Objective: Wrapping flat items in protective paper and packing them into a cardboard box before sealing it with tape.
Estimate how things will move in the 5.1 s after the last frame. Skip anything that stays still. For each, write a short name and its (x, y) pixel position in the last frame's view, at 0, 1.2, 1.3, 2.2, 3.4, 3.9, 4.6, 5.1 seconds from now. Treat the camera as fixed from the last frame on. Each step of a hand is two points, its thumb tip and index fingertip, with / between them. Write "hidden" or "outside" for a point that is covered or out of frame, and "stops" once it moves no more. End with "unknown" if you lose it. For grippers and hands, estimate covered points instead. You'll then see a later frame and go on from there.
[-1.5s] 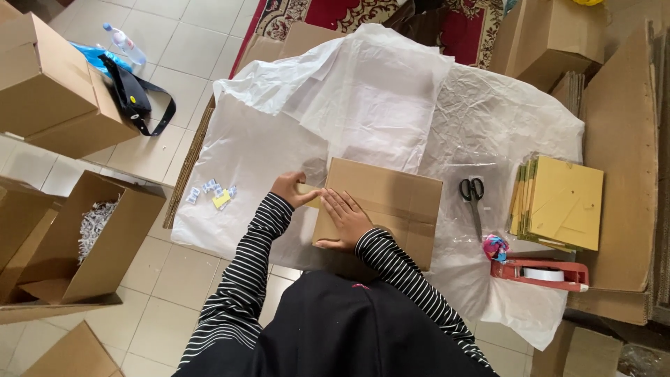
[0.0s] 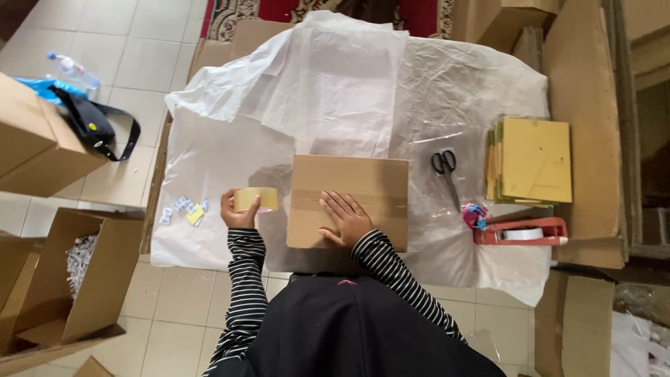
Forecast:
roll of clear packing tape: (255, 199) (243, 204) (242, 209) (247, 196) (245, 194) stops
black-handled scissors: (448, 176) (437, 177) (439, 185) (500, 197) (315, 173) (297, 217) (270, 255) (273, 239)
right hand: (319, 232)/(321, 200) (438, 175)/(431, 174) (440, 176)/(431, 174) (506, 207)/(516, 193) (308, 185)/(326, 191) (286, 228)/(299, 237) (260, 266)/(277, 272) (265, 247)/(278, 256)

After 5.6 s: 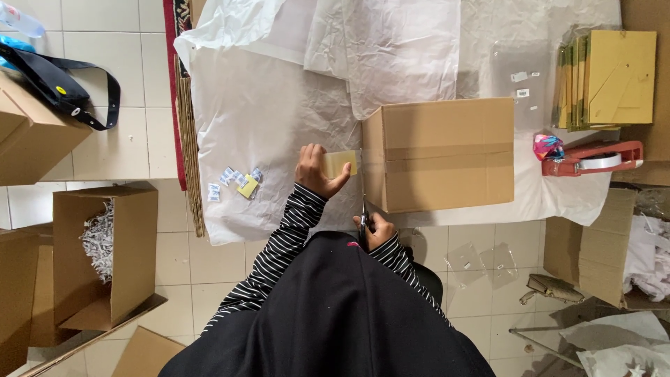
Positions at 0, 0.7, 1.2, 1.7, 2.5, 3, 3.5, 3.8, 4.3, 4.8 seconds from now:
roll of clear packing tape: (338, 163) (312, 165) (300, 164) (301, 177) stops
black-handled scissors: (364, 207) (367, 201) (348, 202) (345, 199) (332, 180) stops
left hand: (349, 166)/(325, 158) (325, 166)/(303, 162) (321, 170)/(301, 168) (318, 188)/(302, 192) (392, 166)/(361, 143) (368, 156)/(355, 144) (367, 154)/(349, 148) (370, 156)/(348, 153) (375, 159)/(355, 155) (376, 158)/(358, 155)
right hand: (355, 217)/(366, 225) (353, 216)/(370, 225) (346, 222)/(365, 221) (347, 217)/(363, 211) (391, 180)/(400, 151) (362, 197)/(385, 153) (350, 203)/(382, 153) (351, 203)/(381, 153) (347, 202)/(377, 153) (339, 201)/(370, 154)

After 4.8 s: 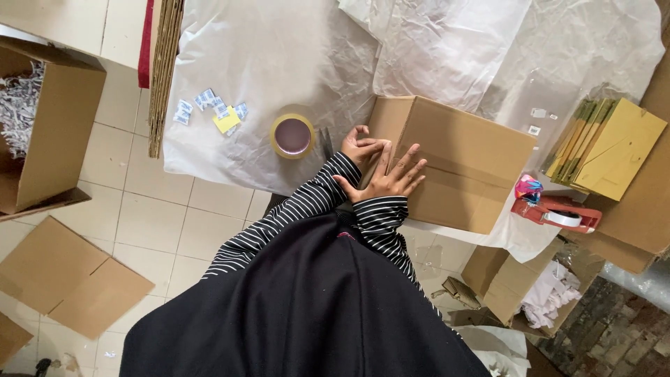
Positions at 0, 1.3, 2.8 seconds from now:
closed brown cardboard box: (454, 163) (447, 162) (427, 169)
left hand: (386, 143)/(367, 132) (409, 154)/(391, 122) (394, 196)/(370, 155)
right hand: (336, 179)/(390, 143) (475, 180)/(523, 180) (483, 180)/(478, 166)

